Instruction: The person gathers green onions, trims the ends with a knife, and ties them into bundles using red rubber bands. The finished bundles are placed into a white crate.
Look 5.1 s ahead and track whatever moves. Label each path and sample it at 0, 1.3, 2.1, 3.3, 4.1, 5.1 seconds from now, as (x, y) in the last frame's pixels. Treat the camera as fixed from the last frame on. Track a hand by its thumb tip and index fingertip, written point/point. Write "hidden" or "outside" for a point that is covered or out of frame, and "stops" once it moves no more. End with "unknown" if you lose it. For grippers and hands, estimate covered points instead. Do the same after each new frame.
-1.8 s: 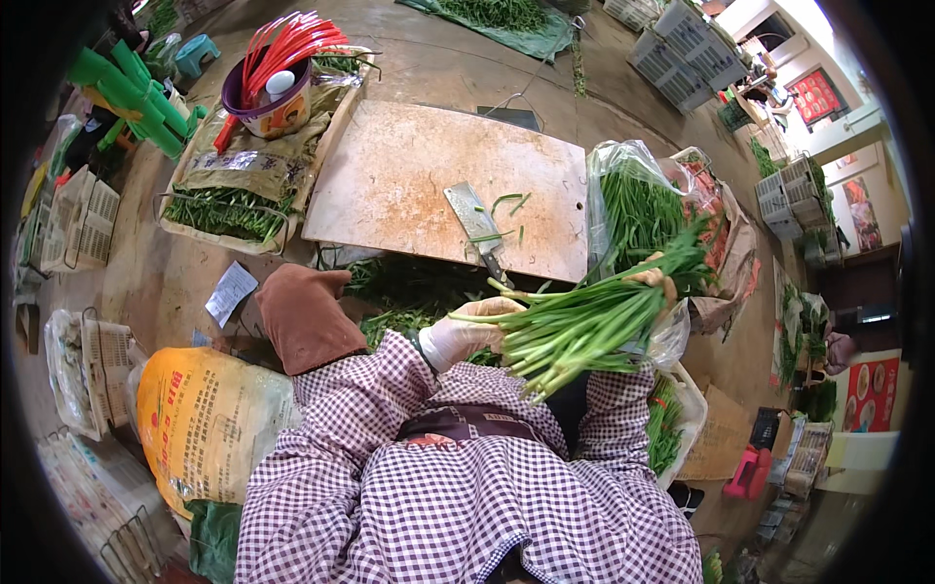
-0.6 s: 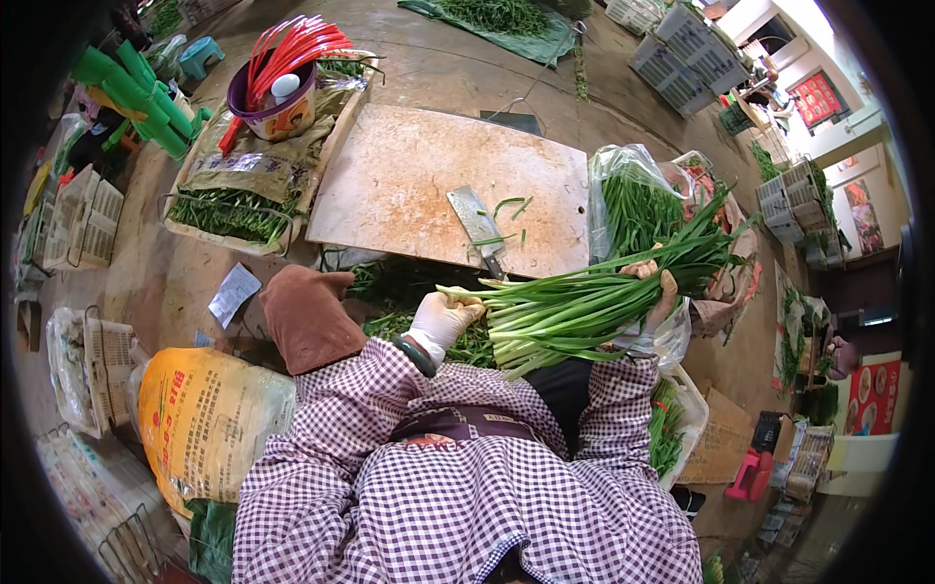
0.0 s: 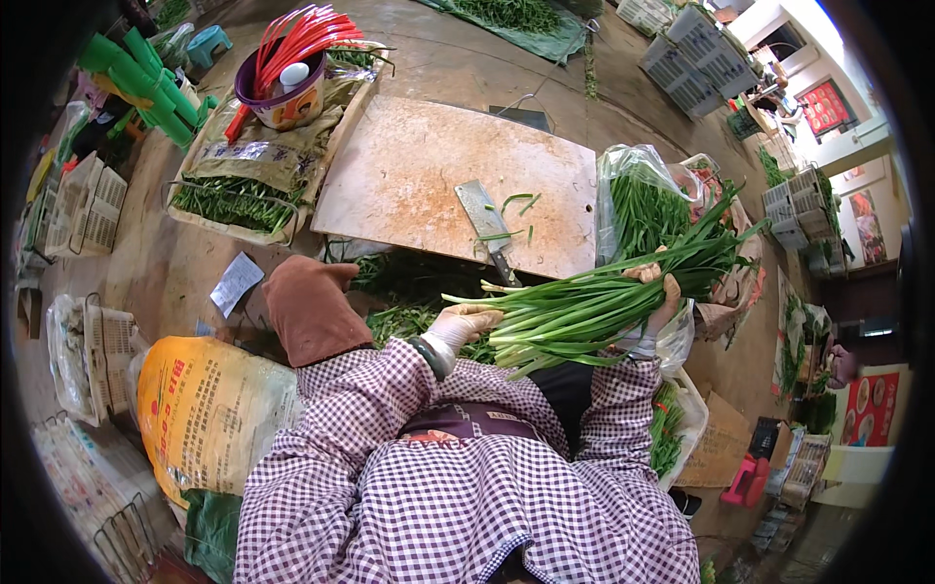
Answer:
left hand: (493, 314)/(495, 312) (486, 322)/(488, 317) (470, 325)/(467, 329) (425, 320)/(423, 317) (481, 285)/(486, 275) (480, 296)/(483, 286)
right hand: (668, 278)/(660, 243) (629, 290)/(622, 249) (634, 294)/(631, 253) (683, 275)/(673, 245) (660, 265)/(649, 244) (653, 262)/(641, 231)

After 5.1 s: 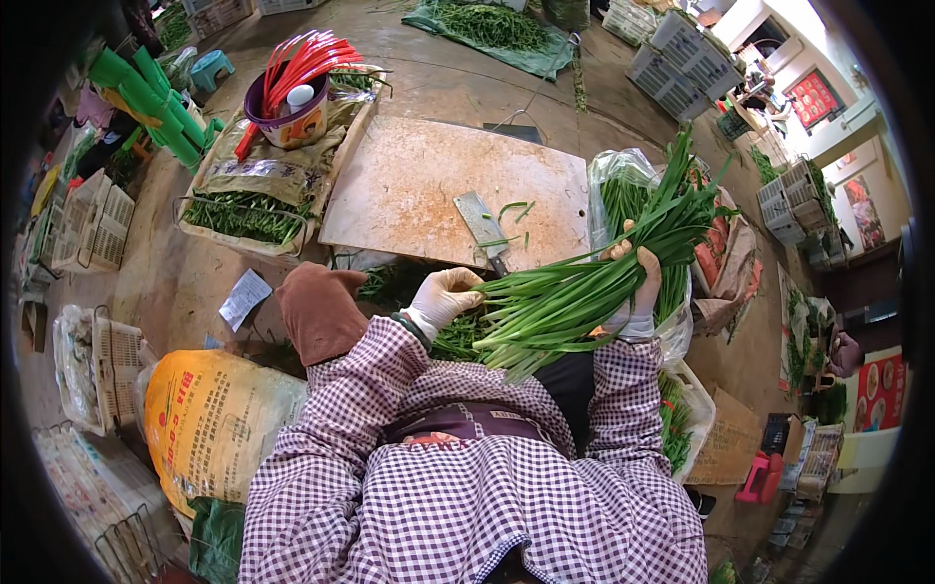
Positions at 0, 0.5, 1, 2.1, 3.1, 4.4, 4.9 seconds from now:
bunch of green onions: (609, 274) (608, 271) (610, 270) (626, 263) (512, 205) (285, 308) (286, 310)
left hand: (480, 296)/(483, 287) (481, 296)/(479, 292) (477, 306)/(473, 297) (457, 277)/(461, 265) (466, 288)/(477, 260) (241, 301)/(247, 277) (239, 302)/(252, 284)
right hand: (641, 251)/(627, 224) (640, 246)/(626, 215) (639, 244)/(626, 212) (658, 247)/(649, 209) (494, 224)/(486, 204) (426, 292)/(429, 282) (398, 301)/(383, 295)

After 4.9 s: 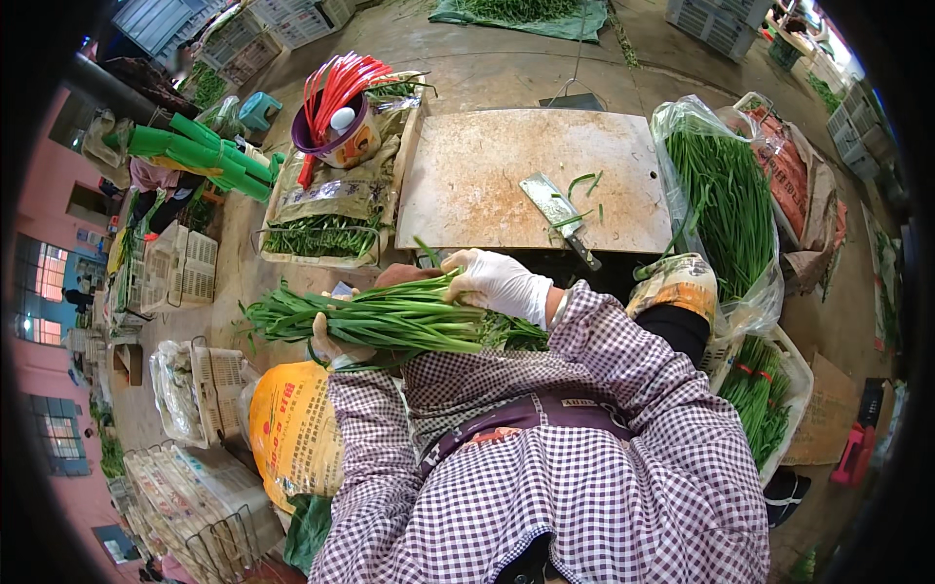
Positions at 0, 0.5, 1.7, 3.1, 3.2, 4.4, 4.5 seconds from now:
bunch of green onions: (368, 315) (371, 319) (374, 315) (368, 295) (369, 295) (364, 288) (364, 288)
left hand: (323, 314)/(333, 296) (323, 317)/(334, 310) (316, 307)/(327, 301) (318, 304)/(326, 290) (318, 303)/(326, 289) (321, 300)/(333, 278) (320, 299)/(333, 277)
right hand: (470, 295)/(453, 290) (506, 295)/(502, 288) (458, 349)/(461, 340) (454, 314)/(458, 293) (453, 311)/(458, 291) (446, 274)/(445, 263) (446, 272)/(446, 262)

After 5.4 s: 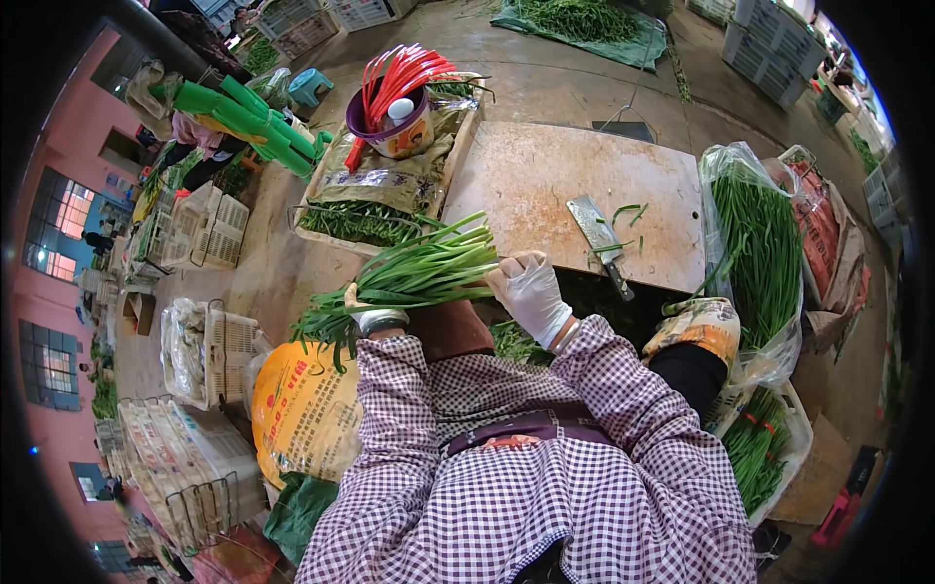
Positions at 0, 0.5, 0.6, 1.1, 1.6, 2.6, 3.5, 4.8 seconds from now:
bunch of green onions: (397, 280) (406, 296) (405, 297) (400, 308) (400, 309) (403, 311) (392, 302) (393, 307)
left hand: (352, 283)/(367, 263) (352, 281)/(365, 276) (353, 281)/(362, 276) (347, 288)/(356, 287) (350, 286)/(359, 285) (349, 285)/(358, 285) (343, 293)/(355, 266) (339, 300)/(354, 278)
right hand: (499, 281)/(498, 277) (504, 274)/(505, 254) (495, 287)/(493, 269) (539, 289)/(534, 273) (534, 295)/(535, 290) (519, 325)/(510, 322) (491, 350)/(486, 341) (491, 314)/(496, 304)

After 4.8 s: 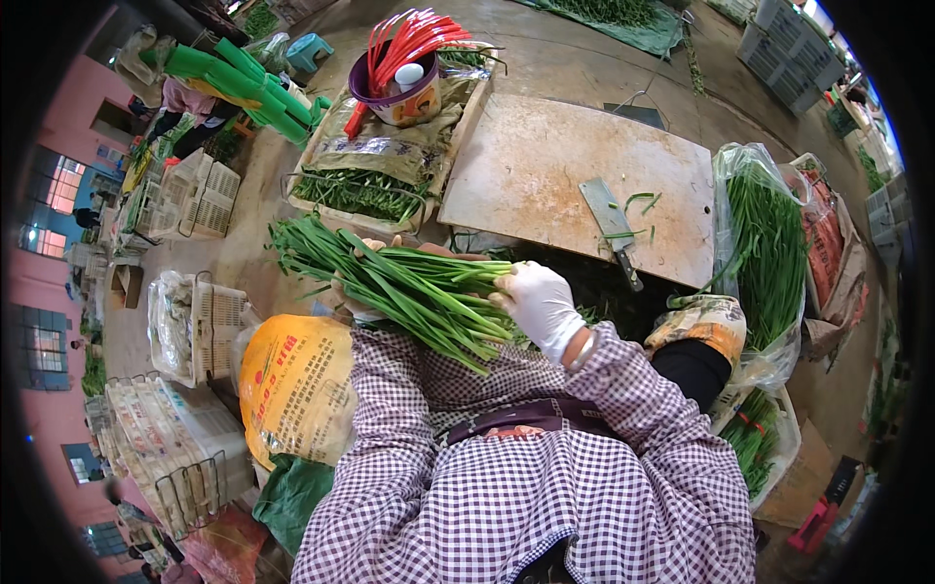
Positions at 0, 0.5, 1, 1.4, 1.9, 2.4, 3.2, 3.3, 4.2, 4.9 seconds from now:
bunch of green onions: (394, 285) (395, 290) (397, 295) (399, 297) (488, 227) (544, 211) (528, 212) (528, 208) (511, 189) (515, 188)
left hand: (336, 276)/(352, 253) (339, 278)/(352, 262) (346, 261)/(349, 269) (345, 244)/(349, 240) (479, 169)/(494, 178) (514, 244)/(530, 255) (518, 271)/(529, 264) (520, 272)/(532, 263) (524, 245)/(534, 240) (524, 247)/(536, 245)
right hand: (499, 297)/(505, 287) (511, 280)/(516, 278) (574, 284)/(583, 284) (499, 307)/(501, 237) (509, 279)/(487, 270) (540, 261)/(535, 261) (538, 252)/(534, 252) (538, 248)/(532, 248) (544, 230)/(561, 217) (547, 261)/(549, 257)

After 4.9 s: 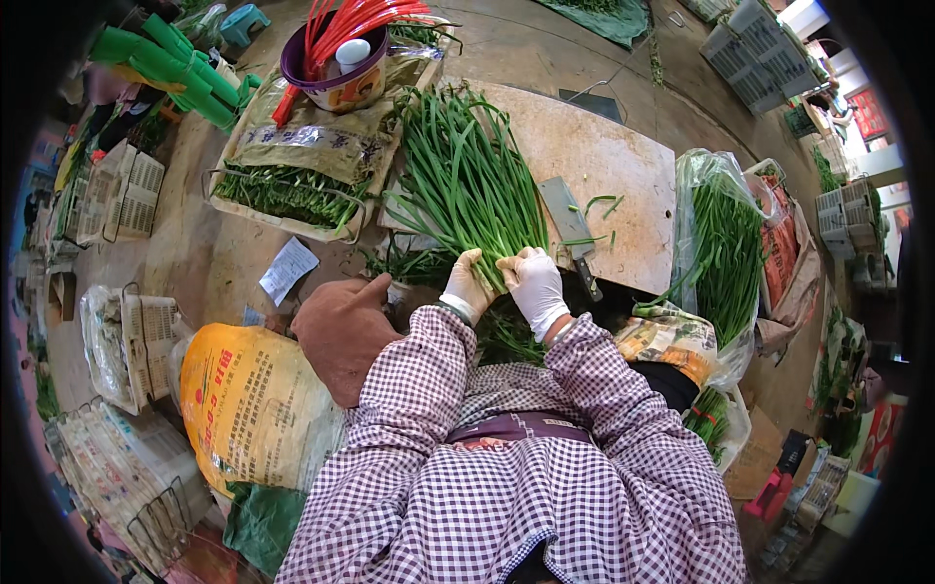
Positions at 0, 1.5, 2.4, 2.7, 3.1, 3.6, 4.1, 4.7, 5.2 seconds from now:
bunch of green onions: (469, 187) (470, 183) (469, 183) (471, 182) (472, 182) (471, 186) (475, 187) (475, 186) (501, 216)
left hand: (477, 251)/(490, 249) (486, 246)/(493, 251) (475, 246)/(480, 248) (475, 244)/(483, 246) (480, 242)/(489, 246) (506, 259)/(509, 262) (500, 262)/(500, 262) (508, 269)/(508, 270) (526, 315)/(537, 316)
right hand: (504, 270)/(506, 266) (499, 268)/(505, 270) (507, 245)/(516, 238) (498, 245)/(509, 236) (509, 245)/(514, 242) (502, 316)/(500, 308) (546, 282)/(553, 277) (518, 276)/(521, 270) (523, 276)/(493, 271)

